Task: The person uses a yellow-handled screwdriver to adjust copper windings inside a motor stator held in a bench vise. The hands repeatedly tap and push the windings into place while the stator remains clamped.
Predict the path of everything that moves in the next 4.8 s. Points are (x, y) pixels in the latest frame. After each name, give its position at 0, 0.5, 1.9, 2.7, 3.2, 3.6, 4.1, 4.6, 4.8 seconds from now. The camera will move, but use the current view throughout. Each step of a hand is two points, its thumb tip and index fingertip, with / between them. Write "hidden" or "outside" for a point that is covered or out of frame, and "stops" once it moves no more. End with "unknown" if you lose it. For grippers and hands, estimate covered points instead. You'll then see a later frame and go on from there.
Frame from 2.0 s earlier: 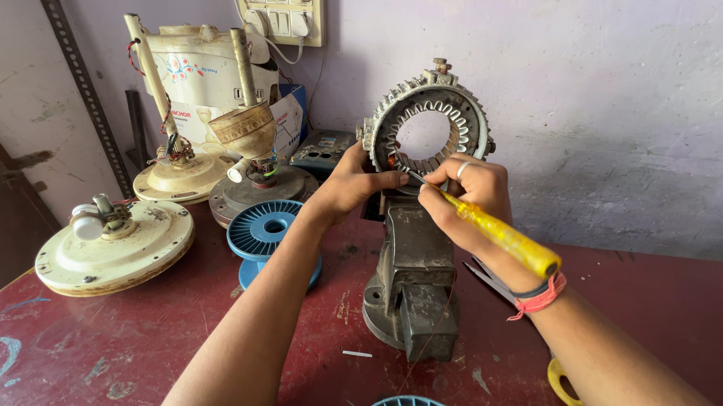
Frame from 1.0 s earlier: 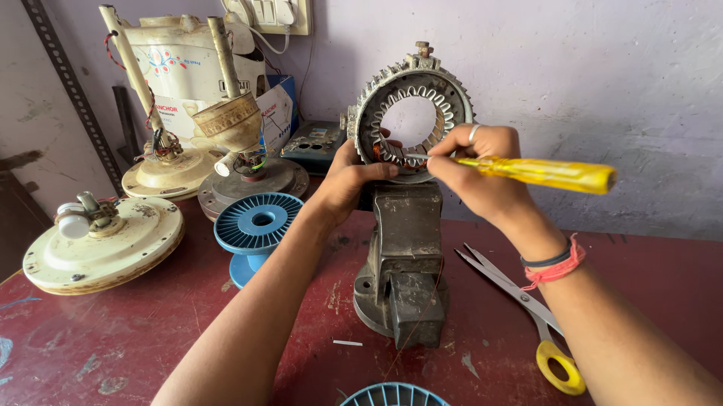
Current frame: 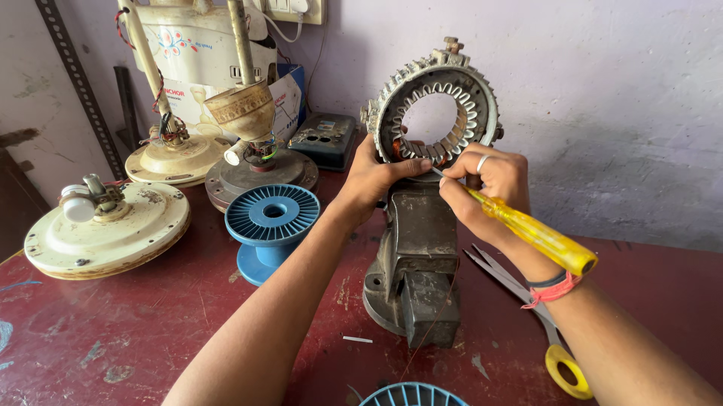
yellow-handled screwdriver: (511, 218) (534, 200) (517, 238) (522, 236) (529, 209) (571, 162) (560, 152) (525, 84) (515, 91)
right hand: (448, 179)/(451, 181) (464, 173)/(465, 166) (465, 181)/(470, 177) (469, 180)/(472, 178) (463, 176)/(463, 167) (469, 142)/(465, 126) (475, 119)/(469, 111) (464, 125)/(460, 133) (461, 132)/(459, 136)

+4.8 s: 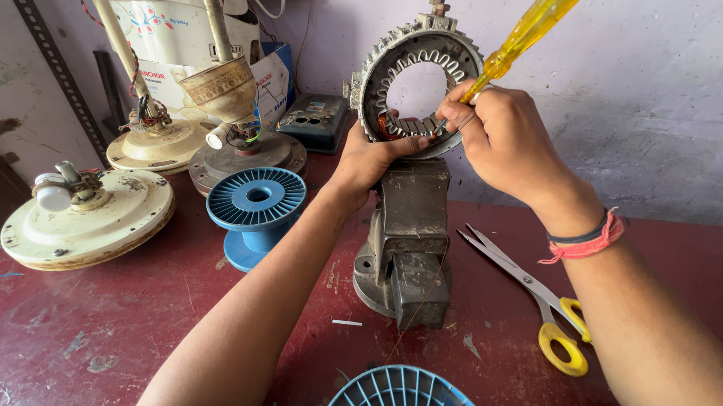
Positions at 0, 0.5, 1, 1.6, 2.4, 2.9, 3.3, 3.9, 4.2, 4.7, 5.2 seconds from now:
yellow-handled screwdriver: (505, 56) (497, 69) (455, 61) (488, 49) (549, 93) (535, 88) (531, 97) (537, 128) (551, 146) (541, 150) (540, 147)
left hand: (424, 142)/(399, 115) (425, 144)/(412, 122) (424, 142)/(400, 113) (421, 149)/(396, 111) (422, 145)/(410, 118) stops
right hand: (449, 104)/(447, 109) (442, 109)/(442, 114) (435, 110)/(441, 119) (431, 107)/(433, 109) (465, 109)/(455, 120) (461, 109)/(446, 126) (459, 112)/(449, 126) (460, 127)/(449, 135) (471, 130)/(458, 133) (464, 131)/(457, 136) (461, 130)/(456, 138)

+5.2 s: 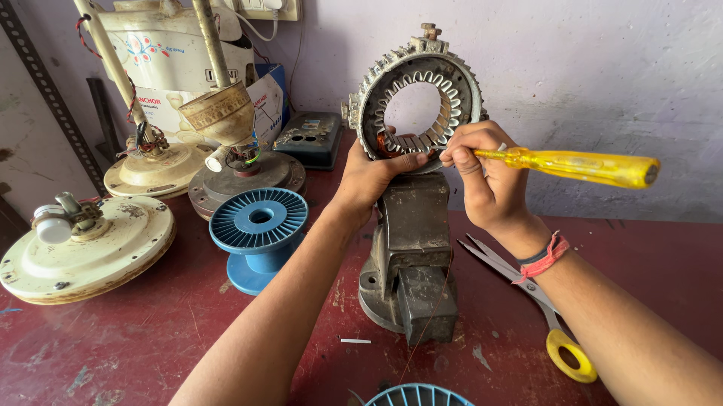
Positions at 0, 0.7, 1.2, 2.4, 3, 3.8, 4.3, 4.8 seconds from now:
yellow-handled screwdriver: (534, 159) (494, 215) (498, 218) (498, 213) (518, 171) (496, 127) (496, 160) (489, 80)
left hand: (425, 159)/(409, 134) (420, 159)/(397, 132) (422, 159)/(407, 136) (419, 155)/(393, 129) (394, 153)/(393, 134) (406, 148)/(397, 133) (409, 150)/(402, 138) (420, 156)/(398, 133)
right hand: (457, 145)/(453, 153) (446, 167)/(444, 164) (448, 168)/(445, 163) (449, 167)/(453, 163) (445, 148)/(437, 142) (428, 145)/(432, 150) (433, 154)/(431, 154) (464, 111)/(449, 120)

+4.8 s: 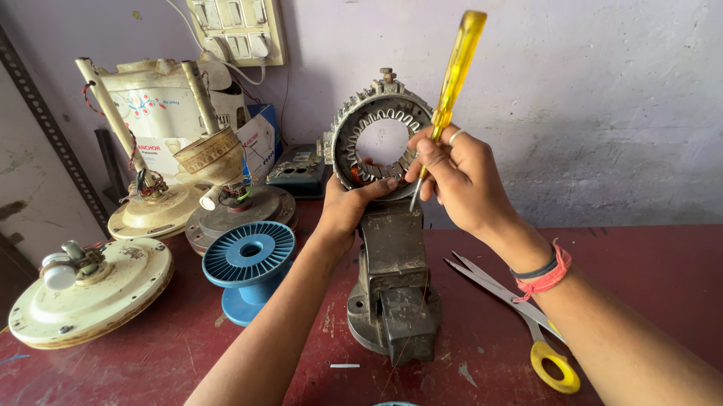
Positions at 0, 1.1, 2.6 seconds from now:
yellow-handled screwdriver: (443, 113) (444, 121) (415, 196)
right hand: (423, 142)/(413, 149) (412, 141)/(425, 133) (413, 177)/(398, 169)

